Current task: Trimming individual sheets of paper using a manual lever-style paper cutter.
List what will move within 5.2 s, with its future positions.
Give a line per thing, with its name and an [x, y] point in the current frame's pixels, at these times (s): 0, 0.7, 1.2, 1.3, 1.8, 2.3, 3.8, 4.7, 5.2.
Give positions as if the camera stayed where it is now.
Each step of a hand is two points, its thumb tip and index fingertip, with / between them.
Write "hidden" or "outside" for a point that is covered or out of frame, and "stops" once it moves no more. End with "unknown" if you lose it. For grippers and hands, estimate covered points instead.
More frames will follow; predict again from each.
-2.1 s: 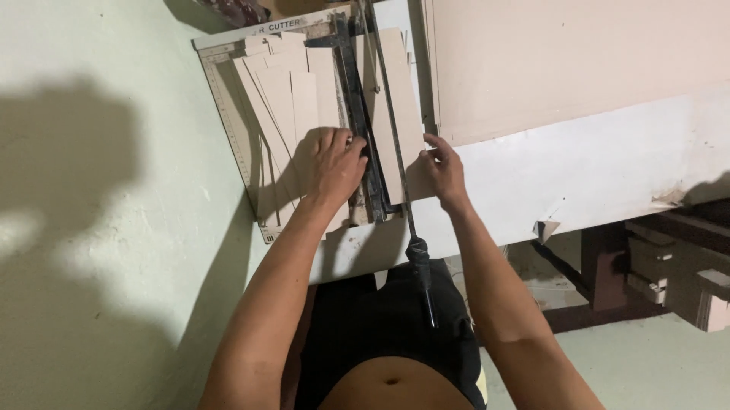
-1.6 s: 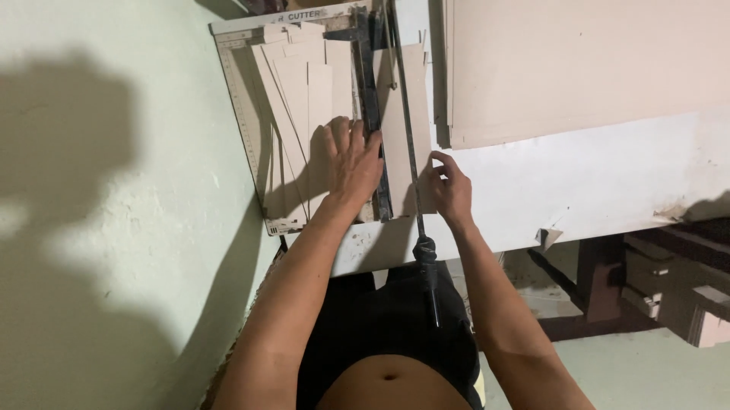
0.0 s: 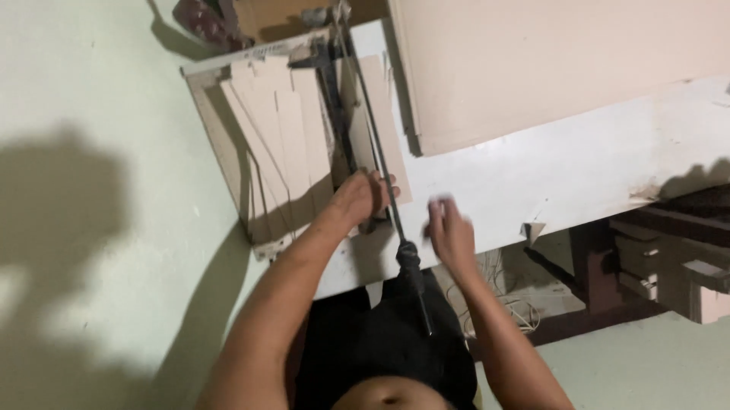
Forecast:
narrow beige paper piece: [390, 131] [389, 121] [367, 137] [367, 138] [366, 134] [364, 137] [294, 165] [290, 158] [290, 158]
beige paper strip: [362, 137] [317, 163] [297, 163] [297, 163] [297, 163] [297, 163] hidden hidden hidden
large beige paper sheet: [565, 63] [565, 63] [565, 63] [565, 63] [565, 63] [565, 63] [565, 63] [565, 63] [676, 1]
left hand: [375, 170]/[381, 175] [330, 251]/[322, 253] [345, 203]/[347, 200] [348, 188]/[355, 169] [366, 182]/[353, 130] [366, 185]/[352, 129] [317, 176]/[317, 164] [453, 115]/[416, 95] [434, 73]/[412, 44]
right hand: [425, 212]/[424, 208] [405, 180]/[412, 167] [385, 182]/[386, 179] [389, 181]/[388, 180] [391, 177]/[386, 179] [395, 271]/[406, 232] [478, 269]/[482, 262] [503, 111]/[495, 125] [528, 95]/[530, 115]

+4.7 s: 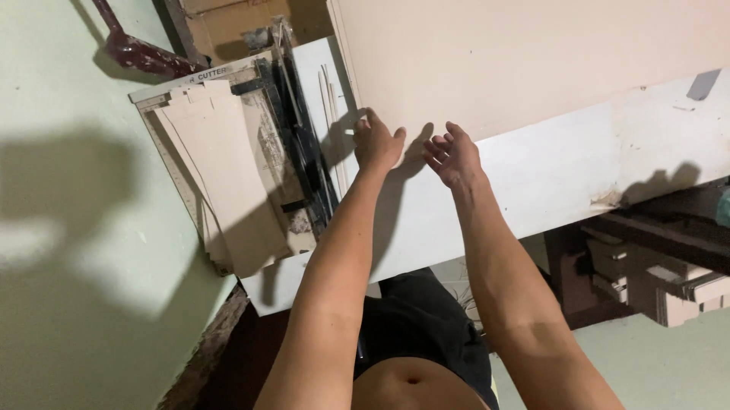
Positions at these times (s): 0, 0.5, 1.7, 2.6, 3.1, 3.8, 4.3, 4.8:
large beige paper sheet: [530, 59] [533, 51] [454, 123] [427, 127] [427, 127] [427, 127] [458, 131] [436, 149]
beige paper strip: hidden hidden hidden [312, 145] [249, 165] [241, 164] stops
left hand: [403, 129]/[368, 109] [362, 97]/[340, 69] [322, 206]/[303, 150] [303, 171]/[305, 177] [273, 237]/[269, 246] [265, 233]/[266, 221] [277, 224]/[277, 213] [289, 225]/[292, 214]
right hand: [450, 125]/[447, 137] [472, 109]/[476, 129] [386, 200]/[383, 217] [344, 281]/[357, 240] [326, 189]/[327, 177] [355, 232]/[346, 230] [404, 205]/[418, 208] [410, 216]/[413, 228]

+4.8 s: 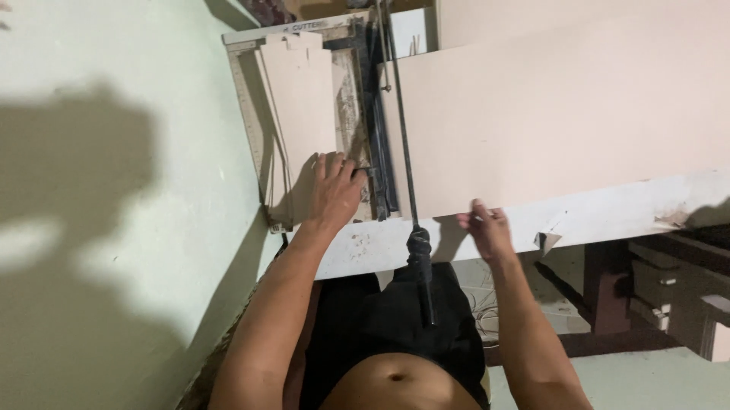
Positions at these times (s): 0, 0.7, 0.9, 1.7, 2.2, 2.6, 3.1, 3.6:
large beige paper sheet: [559, 116] [563, 103] [567, 96] [585, 104] [575, 109] [568, 104] [592, 99] [578, 115]
beige paper strip: hidden hidden hidden [342, 126] [312, 110] [312, 110] [312, 110] hidden
beige paper strip: hidden hidden hidden hidden hidden hidden [390, 102] [317, 112]
left hand: [356, 188]/[361, 177] [387, 178]/[381, 117] [387, 178]/[382, 116] [355, 207]/[355, 215] [392, 171]/[387, 119] [386, 173]/[378, 117] [406, 159]/[390, 124] [346, 197]/[344, 200]
right hand: [475, 199]/[477, 211] [446, 184]/[444, 203] [399, 255]/[428, 216] [494, 169]/[488, 183] [465, 186]/[458, 195] [426, 219]/[438, 198] [403, 267]/[437, 222] [496, 182]/[490, 193]

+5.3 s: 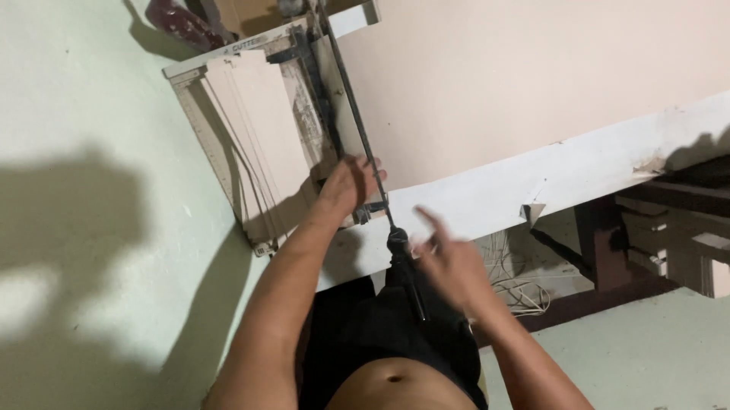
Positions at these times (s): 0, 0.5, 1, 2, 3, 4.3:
large beige paper sheet: [536, 82] [527, 102] [500, 80] [528, 63] [522, 98] [523, 72]
beige paper strip: [344, 120] [274, 136] [267, 133] [267, 133] hidden hidden
beige paper strip: hidden hidden hidden [341, 115] [273, 136] [273, 136]
left hand: [382, 197]/[388, 183] [310, 204]/[320, 197] [362, 173]/[341, 122] [330, 126]/[335, 120] [322, 205]/[333, 192] [359, 158]/[362, 168]
right hand: [413, 237]/[418, 203] [455, 180]/[455, 192] [424, 170]/[422, 183] [403, 260]/[420, 218] [445, 180]/[442, 192] [415, 232]/[419, 204]

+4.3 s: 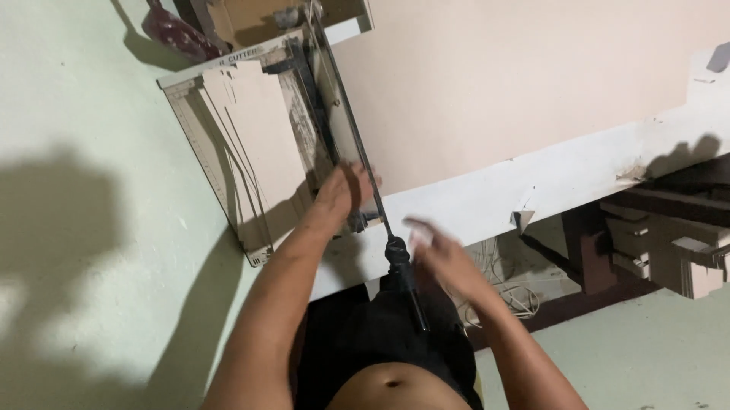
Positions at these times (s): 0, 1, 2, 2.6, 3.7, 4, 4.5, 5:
large beige paper sheet: [519, 85] [502, 89] [513, 91] [494, 101] [499, 96] [504, 116] [483, 93] [496, 90]
beige paper strip: [342, 123] hidden [292, 143] [276, 143] [276, 143] hidden hidden hidden
beige paper strip: hidden hidden hidden hidden [335, 134] [280, 139] [273, 140] [273, 140]
left hand: [358, 166]/[361, 177] [356, 187]/[336, 131] [336, 227]/[332, 233] [359, 190]/[339, 131] [358, 226]/[356, 231] [340, 191]/[333, 181] [353, 183]/[330, 136] [354, 184]/[336, 127]
right hand: [414, 240]/[417, 212] [415, 198]/[414, 205] [459, 160]/[455, 172] [428, 181]/[425, 187] [451, 172]/[457, 177] [449, 184]/[445, 195] [419, 182]/[421, 203] [391, 262]/[398, 221]

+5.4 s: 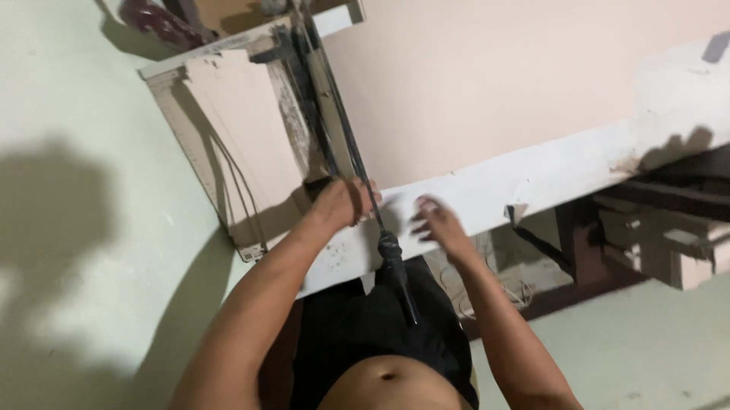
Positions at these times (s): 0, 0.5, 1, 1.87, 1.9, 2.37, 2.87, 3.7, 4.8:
large beige paper sheet: [488, 85] [468, 104] [459, 90] [475, 90] [475, 90] [456, 104] [447, 95] [461, 97] [440, 97]
beige paper strip: [331, 120] [270, 138] [270, 138] [270, 138] [270, 138] hidden hidden hidden hidden
beige paper strip: hidden hidden hidden [324, 129] [318, 134] [271, 135] [271, 135] [271, 135] hidden
beige paper strip: hidden hidden hidden hidden hidden hidden hidden [338, 123] [265, 138]
left hand: [363, 207]/[366, 205] [319, 186]/[327, 160] [344, 180]/[323, 126] [359, 209]/[354, 213] [350, 212]/[348, 219] [335, 184]/[327, 140] [344, 181]/[322, 123] [337, 149]/[345, 141] [354, 178]/[331, 122]
right hand: [421, 201]/[420, 200] [422, 188]/[419, 200] [393, 199]/[404, 204] [433, 179]/[447, 181] [442, 172]/[449, 176] [429, 186]/[425, 194] [403, 187]/[407, 203] [384, 271]/[398, 227] [419, 172]/[417, 187]

